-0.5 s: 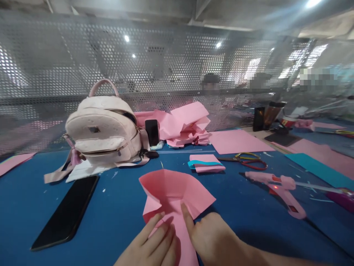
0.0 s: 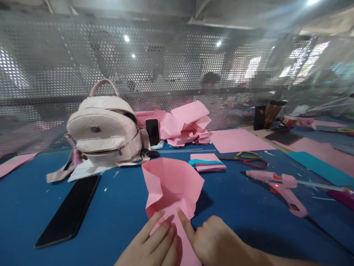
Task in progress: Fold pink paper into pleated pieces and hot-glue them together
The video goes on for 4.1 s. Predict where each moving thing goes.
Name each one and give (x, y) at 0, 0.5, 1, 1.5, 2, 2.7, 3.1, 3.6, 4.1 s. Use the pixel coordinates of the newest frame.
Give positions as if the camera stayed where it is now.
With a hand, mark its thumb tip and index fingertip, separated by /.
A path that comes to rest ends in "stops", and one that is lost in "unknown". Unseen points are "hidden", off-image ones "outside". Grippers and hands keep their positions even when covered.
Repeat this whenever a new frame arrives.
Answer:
pink pleated paper piece: (173, 201) (172, 201) (172, 200) (172, 201) (165, 198) (155, 196) (150, 190) (149, 191) (153, 192)
left hand: (171, 245)/(177, 241) (176, 251)/(181, 250) (176, 250)/(182, 242) (178, 249)/(184, 234) (184, 258)/(185, 225) (162, 222)/(166, 209) (168, 222)/(174, 209) (158, 218)/(168, 205) (152, 219)/(168, 215)
right hand: (195, 235)/(177, 214) (194, 242)/(174, 223) (192, 232)/(179, 210) (207, 215)/(211, 224) (192, 201)/(188, 206) (186, 232)/(172, 223) (190, 223)/(182, 228) (187, 219)/(169, 194) (190, 223)/(169, 217)

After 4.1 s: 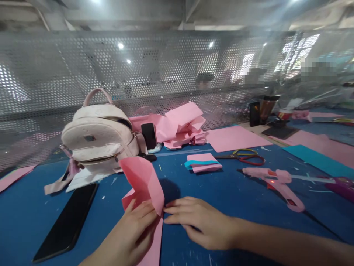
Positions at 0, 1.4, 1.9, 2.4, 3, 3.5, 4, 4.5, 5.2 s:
left hand: (148, 225)/(164, 219) (150, 224)/(166, 218) (152, 225)/(165, 221) (157, 227)/(164, 221) (157, 235)/(165, 221) (158, 239)/(165, 226) (153, 235)/(166, 224) (155, 241)/(166, 231) (122, 208)/(134, 204)
right hand: (185, 225)/(163, 221) (184, 216)/(166, 210) (184, 215)/(165, 208) (184, 216)/(165, 209) (184, 217)/(166, 211) (185, 239)/(163, 228) (186, 235)/(166, 233) (185, 236)/(168, 234) (183, 214)/(170, 216)

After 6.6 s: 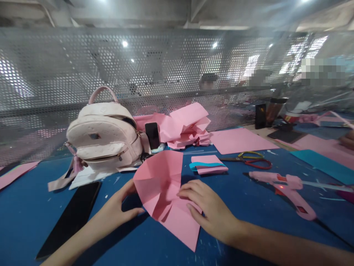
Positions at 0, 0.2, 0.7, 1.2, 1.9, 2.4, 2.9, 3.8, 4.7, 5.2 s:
pink pleated paper piece: (168, 197) (170, 198) (174, 198) (176, 200) (179, 202) (176, 203) (177, 203) (169, 202) (164, 203) (163, 203)
light pink hot glue gun: (284, 183) (284, 183) (284, 183) (284, 183) (284, 183) (284, 183) (287, 185) (227, 249) (202, 229) (202, 238)
left hand: (143, 205)/(145, 178) (148, 212)/(147, 178) (152, 219)/(150, 181) (151, 219)/(152, 183) (156, 229)/(158, 193) (152, 231)/(152, 193) (155, 223)/(141, 183) (151, 214)/(156, 203) (148, 211)/(154, 214) (148, 211)/(154, 215)
right hand: (190, 205)/(178, 198) (189, 218)/(174, 212) (184, 238)/(170, 233) (186, 238)/(180, 236) (188, 242)/(178, 238) (267, 247)/(253, 239) (296, 201)/(297, 193) (230, 255)/(224, 249) (210, 236)/(206, 236) (210, 243)/(211, 244)

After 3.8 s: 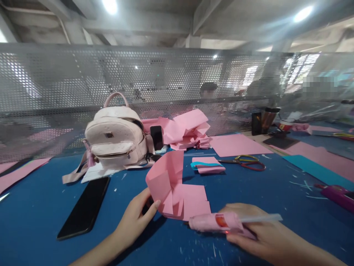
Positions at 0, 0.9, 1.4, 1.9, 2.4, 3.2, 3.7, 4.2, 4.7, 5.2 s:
light pink hot glue gun: (221, 223) (201, 212) (201, 217) (196, 217) (194, 221) (196, 219) (194, 208) (198, 206) (193, 208) (195, 206)
left hand: (159, 200)/(162, 193) (157, 197)/(162, 201) (157, 197)/(161, 202) (158, 197)/(159, 206) (157, 197)/(160, 205) (157, 196)/(159, 205) (158, 200)/(156, 199) (157, 198)/(153, 208) (157, 199)/(153, 209) (157, 199)/(154, 206)
right hand: (224, 230)/(219, 227) (208, 218)/(205, 220) (208, 222)/(209, 225) (201, 226)/(203, 228) (202, 232)/(203, 230) (201, 225)/(201, 224) (197, 220)/(195, 219) (202, 217)/(198, 216) (197, 219)/(194, 217) (196, 217)/(195, 218)

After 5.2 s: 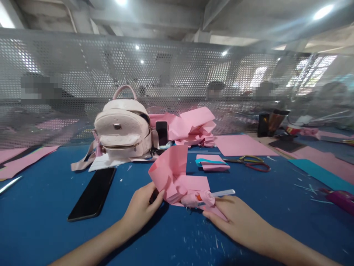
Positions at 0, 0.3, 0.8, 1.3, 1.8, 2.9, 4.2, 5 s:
light pink hot glue gun: (201, 199) (200, 200) (204, 198) (206, 193) (206, 191) (207, 190) (207, 190) (206, 193)
right hand: (202, 209)/(200, 211) (204, 210)/(200, 210) (208, 207)/(204, 207) (210, 202)/(208, 204) (210, 199)/(208, 201) (211, 196)/(216, 205) (211, 199)/(212, 204) (210, 202)/(211, 208)

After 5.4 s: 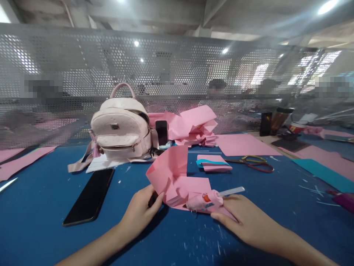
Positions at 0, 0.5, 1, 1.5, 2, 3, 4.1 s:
pink pleated paper piece: (175, 183) (175, 182) (175, 182) (172, 178) (172, 178) (167, 178) (175, 186)
light pink hot glue gun: (208, 201) (207, 201) (209, 197) (209, 199) (218, 184) (217, 189) (277, 172)
left hand: (162, 193)/(158, 202) (162, 193)/(159, 201) (162, 193)/(158, 202) (163, 192)/(160, 201) (162, 192)/(160, 201) (158, 187)/(159, 194) (160, 191)/(160, 201)
right hand: (211, 210)/(210, 216) (210, 210)/(212, 216) (211, 207)/(212, 212) (212, 207)/(213, 213) (219, 193)/(237, 212) (219, 198)/(222, 204) (271, 176)/(292, 205)

